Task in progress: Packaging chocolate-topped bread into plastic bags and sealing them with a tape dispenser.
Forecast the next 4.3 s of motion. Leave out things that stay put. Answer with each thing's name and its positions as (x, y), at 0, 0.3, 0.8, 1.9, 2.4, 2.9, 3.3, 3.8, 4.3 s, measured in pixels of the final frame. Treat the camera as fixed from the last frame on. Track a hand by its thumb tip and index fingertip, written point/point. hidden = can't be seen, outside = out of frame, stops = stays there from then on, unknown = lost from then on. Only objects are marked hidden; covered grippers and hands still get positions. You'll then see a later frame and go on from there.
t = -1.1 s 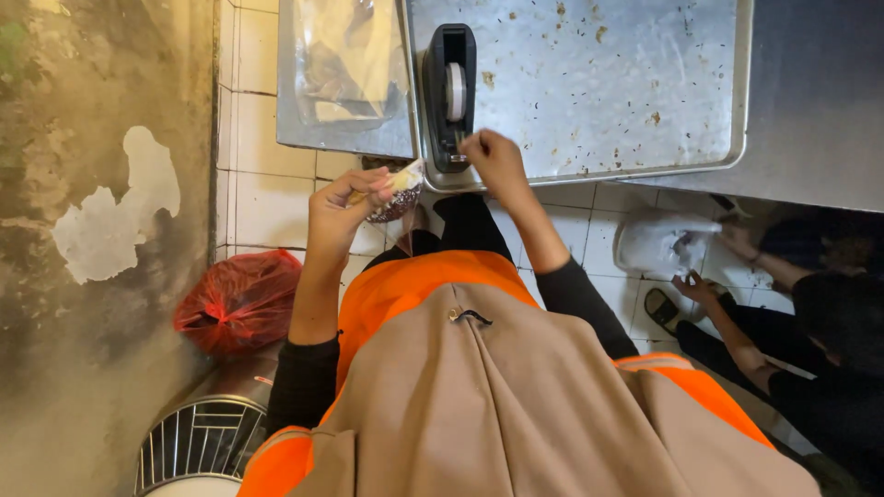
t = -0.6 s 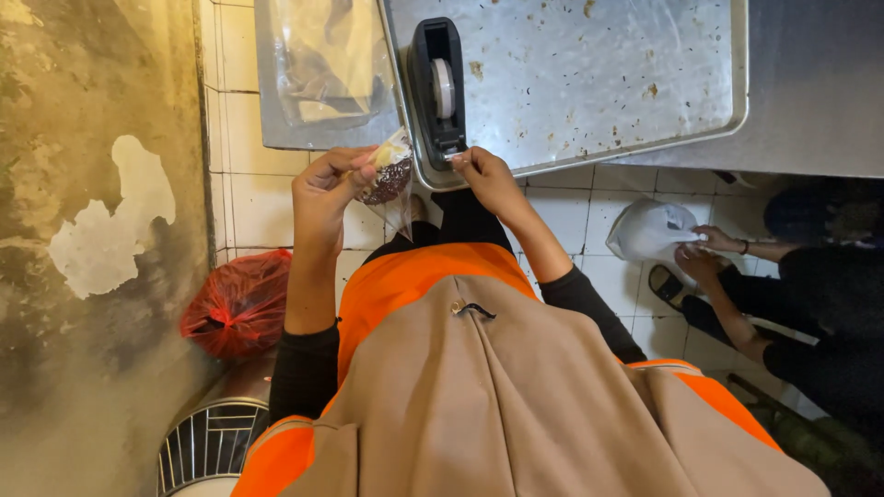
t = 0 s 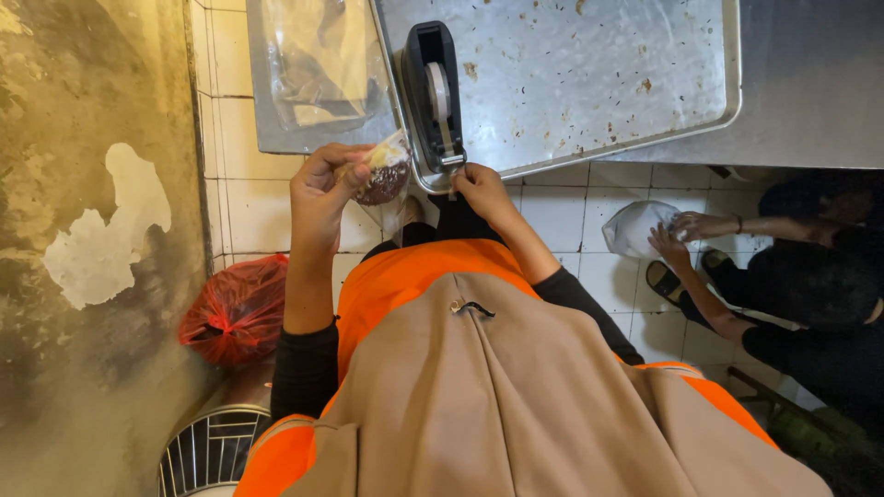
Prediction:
bagged chocolate-topped bread: (383, 173) (394, 187) (460, 215) outside hidden hidden hidden hidden hidden
clear plastic bag: hidden hidden hidden hidden hidden hidden (302, 26) (339, 121) (320, 113)
left hand: (365, 169)/(360, 161) (359, 189)/(363, 185) (415, 230)/(424, 225) outside (294, 70)/(264, 63) (325, 98)/(307, 96) (301, 94)/(275, 33) (326, 159)/(315, 123) (298, 136)/(330, 115)
right hand: (453, 178)/(455, 186) (473, 171)/(481, 173) (468, 270)/(474, 271) outside unknown

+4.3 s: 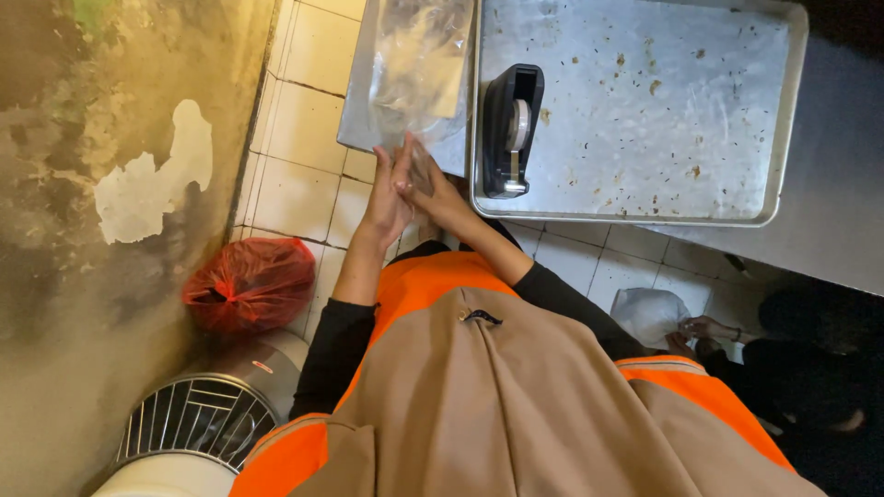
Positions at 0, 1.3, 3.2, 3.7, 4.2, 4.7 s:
stack of clear plastic bags: (423, 58) (423, 58) outside hidden hidden hidden
clear plastic bag: (401, 131) (393, 90) hidden hidden hidden hidden
left hand: (378, 147)/(406, 134) (396, 125)/(402, 117) outside outside outside (481, 124)/(474, 103)
right hand: (405, 185)/(419, 142) (437, 168)/(430, 160) unknown

